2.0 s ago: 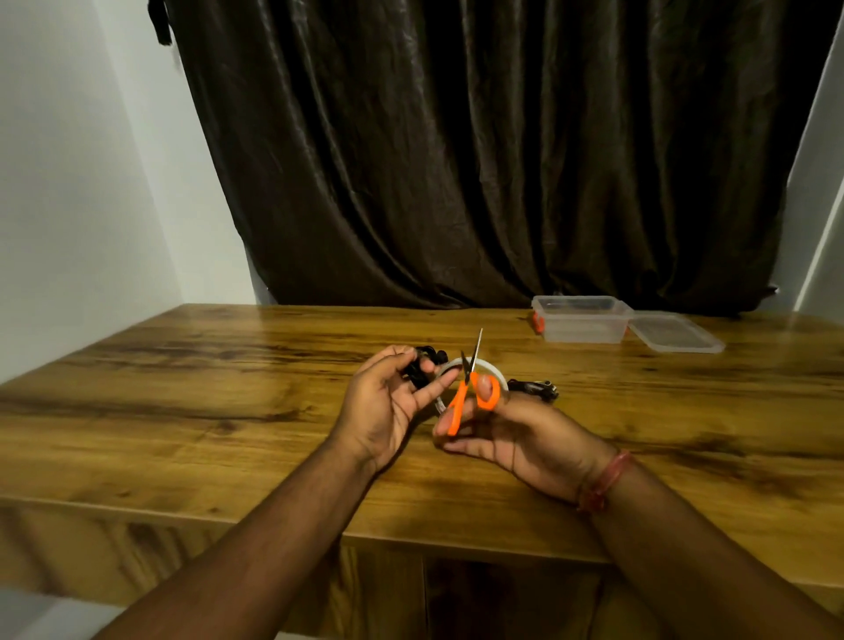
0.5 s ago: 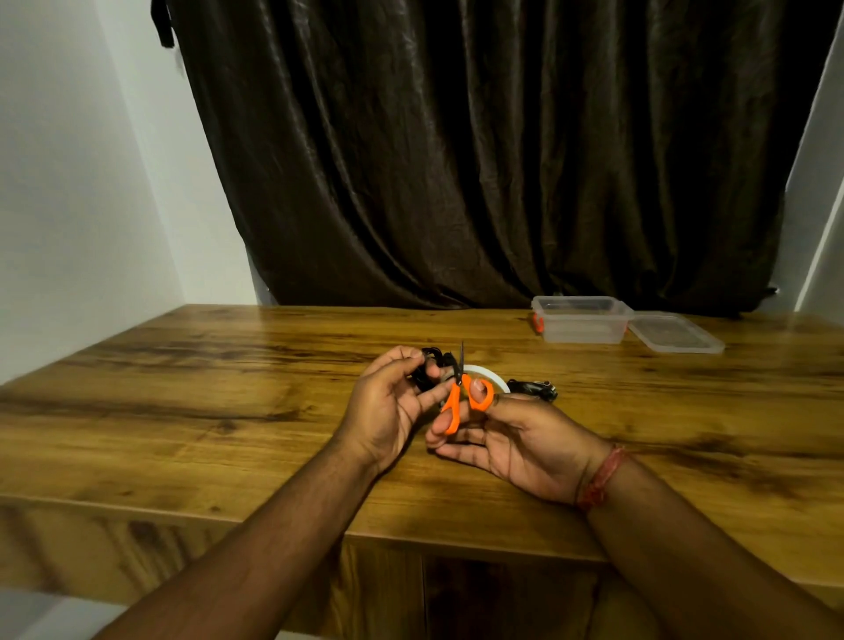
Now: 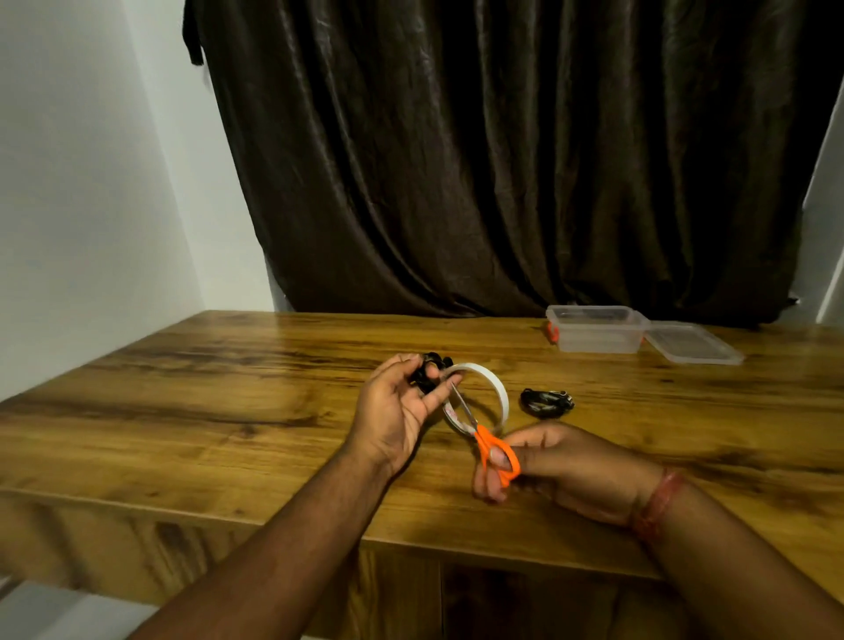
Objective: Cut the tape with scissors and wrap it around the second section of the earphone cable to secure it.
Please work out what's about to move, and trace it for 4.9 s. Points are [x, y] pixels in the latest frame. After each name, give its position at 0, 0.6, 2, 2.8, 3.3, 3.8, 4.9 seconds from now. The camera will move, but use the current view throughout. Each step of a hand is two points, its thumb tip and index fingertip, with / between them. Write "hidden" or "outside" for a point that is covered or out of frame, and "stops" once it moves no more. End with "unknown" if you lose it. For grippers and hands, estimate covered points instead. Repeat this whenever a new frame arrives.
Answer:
orange-handled scissors: [485, 441] [676, 434] [713, 433] stops
roll of clear tape: [475, 400] [478, 407] [480, 422] [632, 419] stops
coiled black earphone cable: [430, 371] [434, 375] [444, 382] [453, 396] [469, 408] [473, 401] [481, 414]
left hand: [421, 361]/[425, 363] [424, 363]/[429, 367] [433, 369]/[439, 375] [441, 372]/[447, 381] [470, 387]/[465, 394] [472, 390]/[476, 395] [482, 396]/[491, 400]
right hand: [489, 458]/[486, 488] [676, 433]/[699, 441] [468, 420]/[468, 399] [633, 429]/[615, 421] [525, 382]/[518, 377] [477, 391]/[478, 391] [494, 384]/[492, 387]

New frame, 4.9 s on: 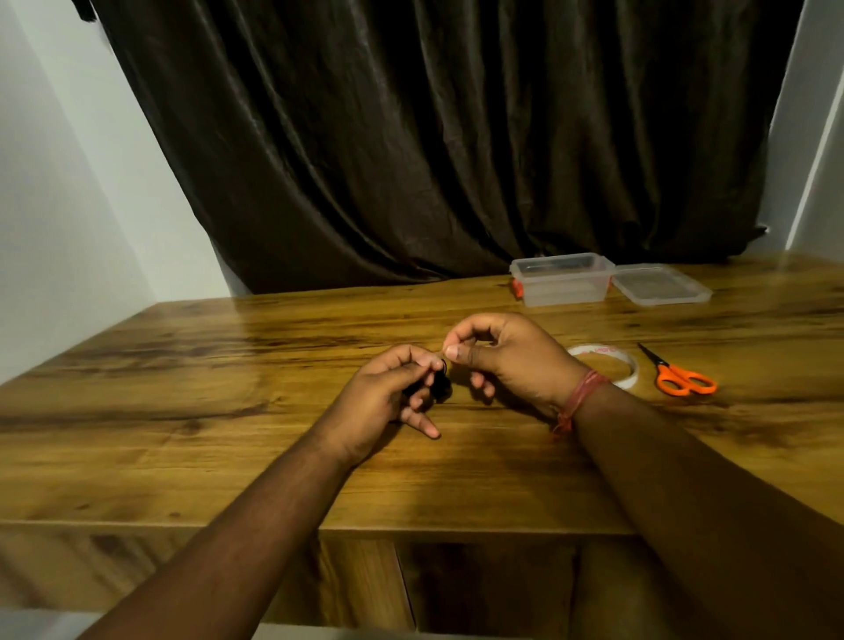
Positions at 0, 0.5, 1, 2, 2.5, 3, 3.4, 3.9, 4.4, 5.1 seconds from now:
coiled black earphone cable: [433, 383] [437, 387] [427, 376] [420, 381] [421, 371] [434, 383] [431, 382] [422, 382] [419, 381] [418, 367]
left hand: [431, 363]/[441, 367] [427, 364]/[442, 362] [419, 358]/[427, 351] [427, 357]/[420, 368] [415, 351]/[407, 351] [430, 366]/[423, 363] [433, 366]/[426, 368] [431, 368]/[429, 374] [429, 364]/[422, 370] [418, 349]/[414, 354]
right hand: [446, 349]/[443, 352] [437, 335]/[436, 340] [439, 335]/[435, 341] [434, 342]/[430, 350] [456, 331]/[441, 333] [452, 355]/[434, 346] [440, 369]/[437, 367] [436, 372]/[432, 374] [421, 381]/[423, 370] [441, 353]/[437, 348]

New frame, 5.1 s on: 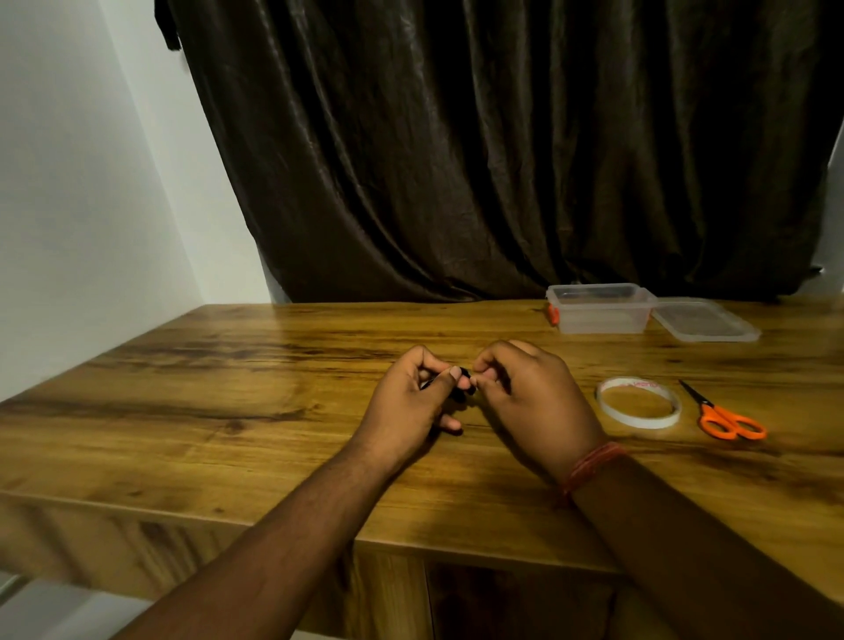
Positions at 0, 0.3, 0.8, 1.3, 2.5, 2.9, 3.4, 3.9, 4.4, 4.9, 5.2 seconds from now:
coiled black earphone cable: [455, 387] [450, 392] [443, 393] [458, 381] [463, 404] [457, 392] [459, 390] [453, 394] [468, 404] stops
left hand: [456, 369]/[452, 374] [454, 370]/[449, 373] [452, 365]/[442, 366] [466, 380]/[450, 366] [477, 403]/[466, 386] [469, 394]/[457, 379] [472, 389]/[463, 374] [464, 381]/[459, 372] [471, 388]/[472, 384] [481, 393]/[471, 385] [472, 381]/[462, 378]
right hand: [479, 375]/[475, 370] [460, 386]/[457, 377] [456, 395]/[444, 375] [475, 379]/[468, 348] [474, 379]/[471, 381] [475, 371]/[468, 373] [471, 377]/[469, 374] [469, 381]/[468, 375] [480, 363]/[476, 351] [480, 368]/[478, 348] [479, 364]/[479, 342]

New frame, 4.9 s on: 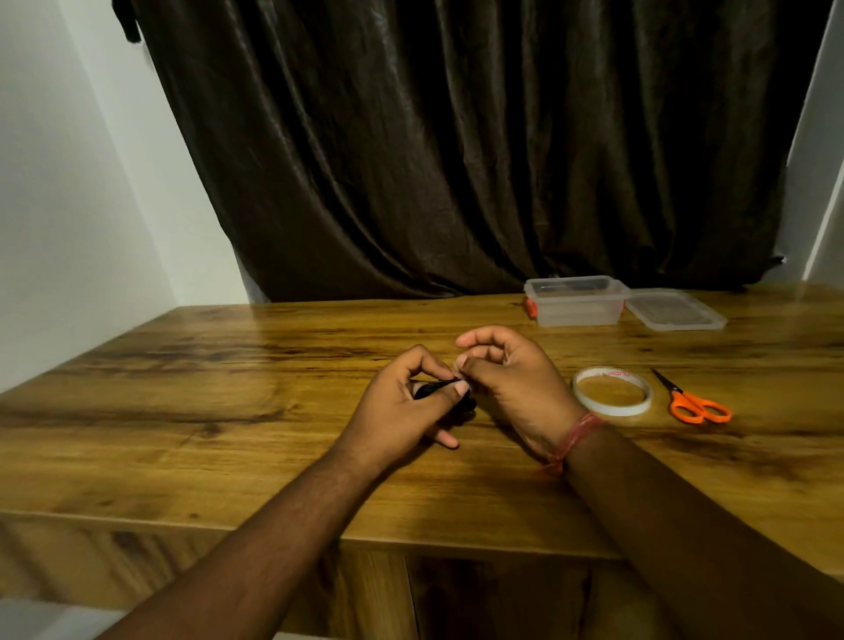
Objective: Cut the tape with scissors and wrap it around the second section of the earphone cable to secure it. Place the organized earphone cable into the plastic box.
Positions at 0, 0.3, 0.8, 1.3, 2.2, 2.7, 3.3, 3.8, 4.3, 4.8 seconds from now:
coiled black earphone cable: [447, 400] [445, 398] [439, 389] [417, 395] [435, 391] [448, 384] [436, 384] [433, 387] [438, 386] [431, 385]
left hand: [460, 387]/[449, 381] [451, 376]/[440, 373] [437, 367]/[429, 370] [422, 367]/[414, 368] [436, 366]/[425, 363] [430, 375]/[426, 366] [413, 371]/[418, 373] [407, 378]/[416, 377] [411, 375]/[409, 373] [398, 381]/[401, 373]
right hand: [458, 363]/[456, 343] [457, 359]/[456, 337] [450, 363]/[446, 347] [433, 392]/[412, 369] [451, 376]/[455, 372] [467, 365]/[466, 368] [448, 404]/[441, 380] [452, 406]/[445, 394] [459, 399]/[446, 384] [423, 435]/[413, 429]

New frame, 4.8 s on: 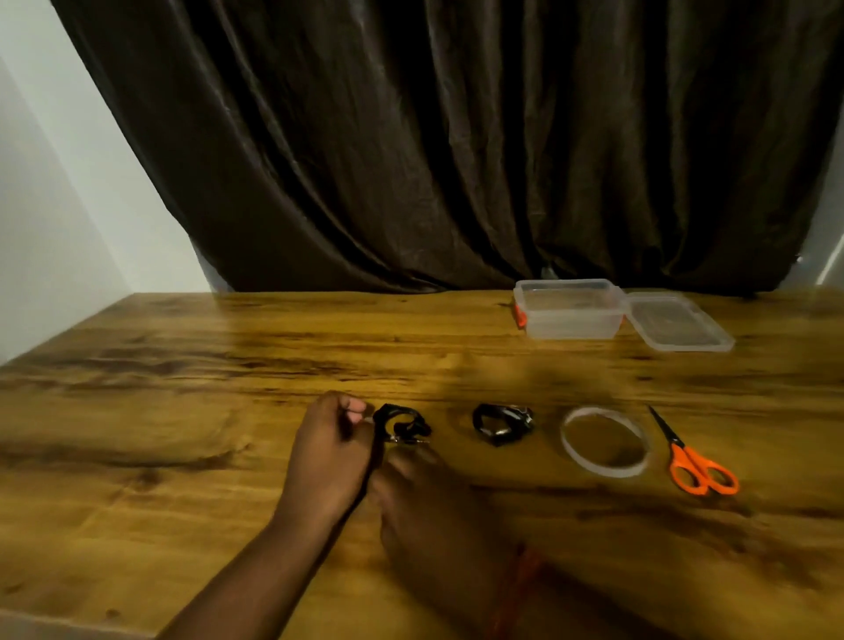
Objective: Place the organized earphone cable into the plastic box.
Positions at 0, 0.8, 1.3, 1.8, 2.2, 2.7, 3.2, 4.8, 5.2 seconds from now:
coiled black earphone cable: [401, 425] [393, 420] [399, 385] [502, 295] [545, 279] [528, 295] [514, 309] [515, 276] [515, 276]
coiled black earphone cable: [502, 422] [502, 422] [502, 422] [502, 422] [502, 422] [502, 422] [502, 422] [542, 270] [545, 302]
left hand: [364, 420]/[367, 411] [378, 421]/[370, 418] [381, 397]/[386, 387] [490, 293]/[486, 288] [525, 278]/[525, 274] unknown
right hand: [387, 503]/[376, 491] [417, 426]/[413, 398] [411, 390]/[407, 393] [535, 299]/[517, 301] [562, 290]/[559, 290] unknown

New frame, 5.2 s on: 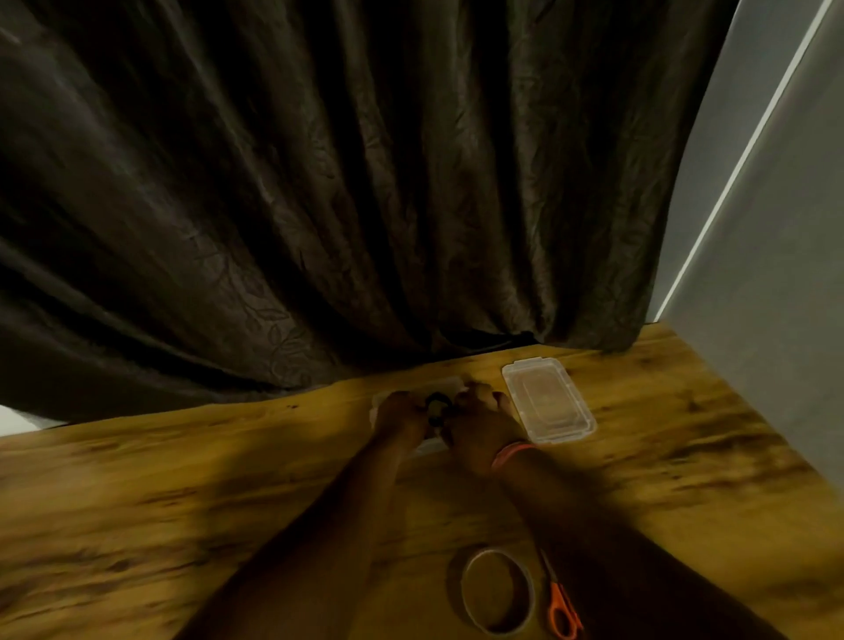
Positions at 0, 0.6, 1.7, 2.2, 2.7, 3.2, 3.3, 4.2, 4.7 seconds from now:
orange-handled scissors: [559, 603] [559, 603] [559, 603] [559, 603] [559, 603] [560, 600] [560, 599] [561, 593] [552, 485]
roll of clear tape: [497, 591] [497, 591] [497, 591] [497, 591] [497, 591] [497, 591] [497, 591] [496, 576] [502, 486]
coiled black earphone cable: [438, 410] [440, 413] [405, 448] stops
clear plastic box: [430, 416] [430, 416] [419, 429] [423, 419] [424, 419] [388, 452] stops
clear plastic lid: [549, 400] [549, 400] [478, 403] [424, 403] [424, 407] [388, 440] [384, 444] stops
left hand: [420, 408]/[420, 411] [414, 401]/[417, 400] [378, 445]/[373, 423] [391, 431]/[379, 409] [387, 426]/[372, 408] [343, 470]/[345, 445] [339, 471]/[338, 449] outside [531, 572]/[511, 503]
right hand: [444, 426]/[434, 405] [464, 413]/[454, 387] [530, 411]/[527, 409] [472, 398]/[466, 392] [469, 415]/[469, 384] [435, 451]/[444, 415] [430, 454]/[441, 419] outside/[563, 617] [564, 521]/[552, 492]

